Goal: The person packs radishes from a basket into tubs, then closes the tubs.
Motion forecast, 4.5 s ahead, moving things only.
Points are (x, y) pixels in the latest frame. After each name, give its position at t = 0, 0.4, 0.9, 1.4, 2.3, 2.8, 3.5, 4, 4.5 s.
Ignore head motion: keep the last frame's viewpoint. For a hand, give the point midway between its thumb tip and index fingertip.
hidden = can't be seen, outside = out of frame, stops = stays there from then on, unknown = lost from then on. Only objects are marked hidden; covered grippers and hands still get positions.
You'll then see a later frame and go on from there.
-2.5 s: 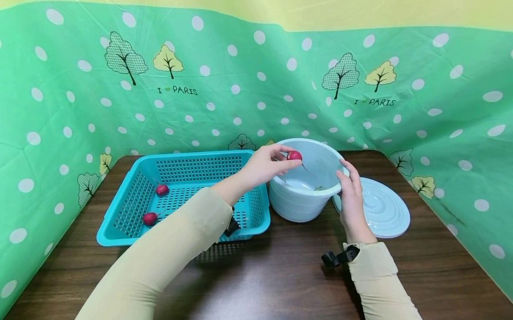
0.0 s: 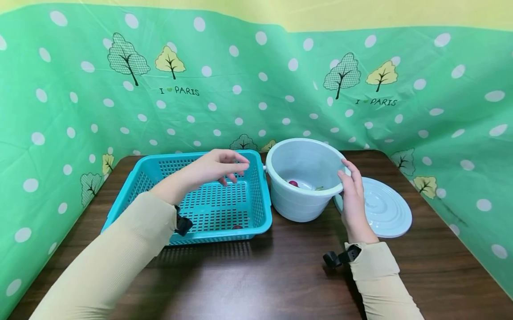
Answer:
left hand: (255, 166) (226, 160) (208, 164) (202, 168) (186, 165) (183, 170) (173, 179) (175, 189) (176, 188)

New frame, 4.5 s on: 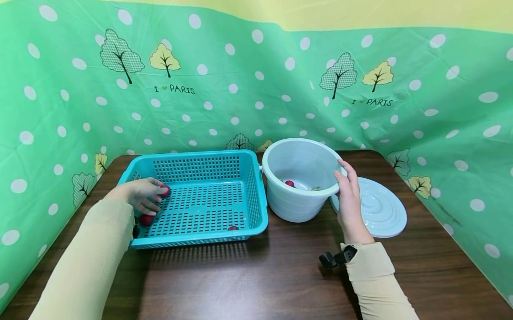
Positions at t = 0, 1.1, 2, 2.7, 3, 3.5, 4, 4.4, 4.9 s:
red radish: (164, 191) (168, 191) (174, 191) (184, 185) (186, 179) (196, 171) (206, 171) (212, 171) (221, 172)
left hand: (171, 188) (170, 190) (180, 192) (189, 188) (192, 182) (204, 175) (213, 174) (219, 173) (229, 175)

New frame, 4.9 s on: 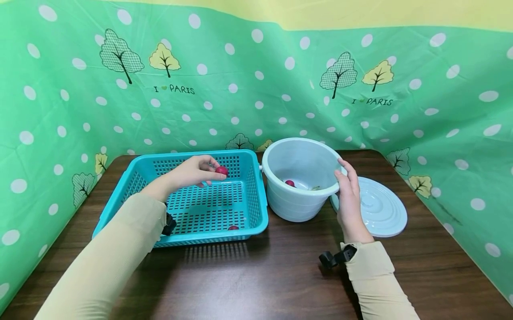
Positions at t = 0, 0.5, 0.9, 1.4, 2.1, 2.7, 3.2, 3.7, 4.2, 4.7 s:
red radish: (221, 172) (232, 173) (233, 172) (236, 174) (244, 174) (260, 168) (274, 163) (287, 157) (295, 159) (294, 161)
left hand: (229, 174) (239, 175) (239, 175) (244, 176) (252, 177) (268, 171) (281, 164) (295, 160) (304, 162) (303, 162)

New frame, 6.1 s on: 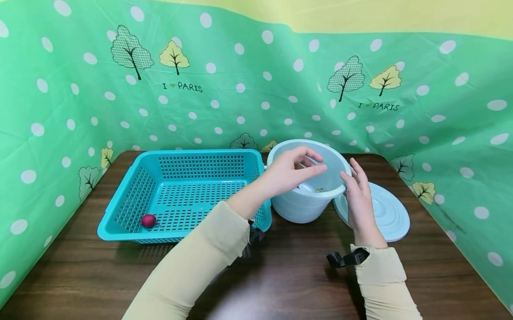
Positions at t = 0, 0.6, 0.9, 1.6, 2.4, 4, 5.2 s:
red radish: (148, 220) (148, 220) (148, 220) (148, 220) (148, 220) (153, 222) (186, 214)
left hand: (333, 165) (312, 167) (296, 171) (240, 177) (189, 208) (158, 226) (198, 219)

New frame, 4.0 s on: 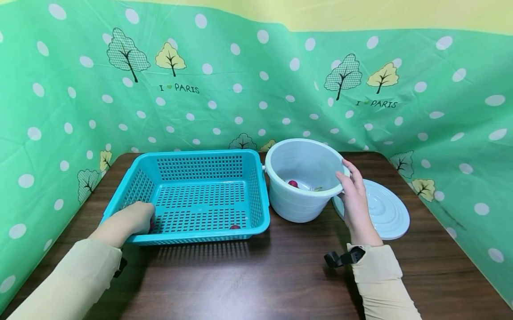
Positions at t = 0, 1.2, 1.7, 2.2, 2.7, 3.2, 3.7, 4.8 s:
red radish: (151, 224) (184, 216) (195, 200) (210, 196) (228, 189) (247, 191) (258, 190) (287, 166)
left hand: (157, 228) (197, 220) (206, 204) (222, 199) (239, 192) (259, 193) (269, 191) (300, 166)

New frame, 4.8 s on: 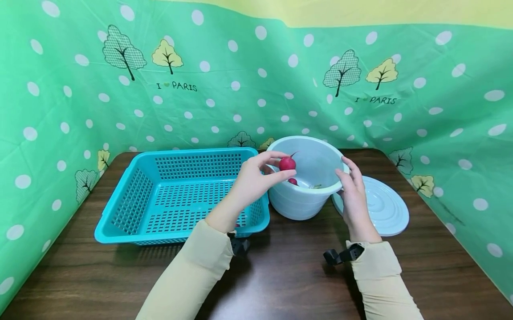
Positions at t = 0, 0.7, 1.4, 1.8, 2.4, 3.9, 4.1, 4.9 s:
red radish: (287, 164) (304, 159) (304, 174) (304, 183) stops
left hand: (300, 164) (317, 159) (318, 163) (328, 168) (373, 196) (360, 198) stops
right hand: (350, 162) (350, 162) (350, 162) (351, 160) (390, 153) (420, 186) (422, 189) (422, 192)

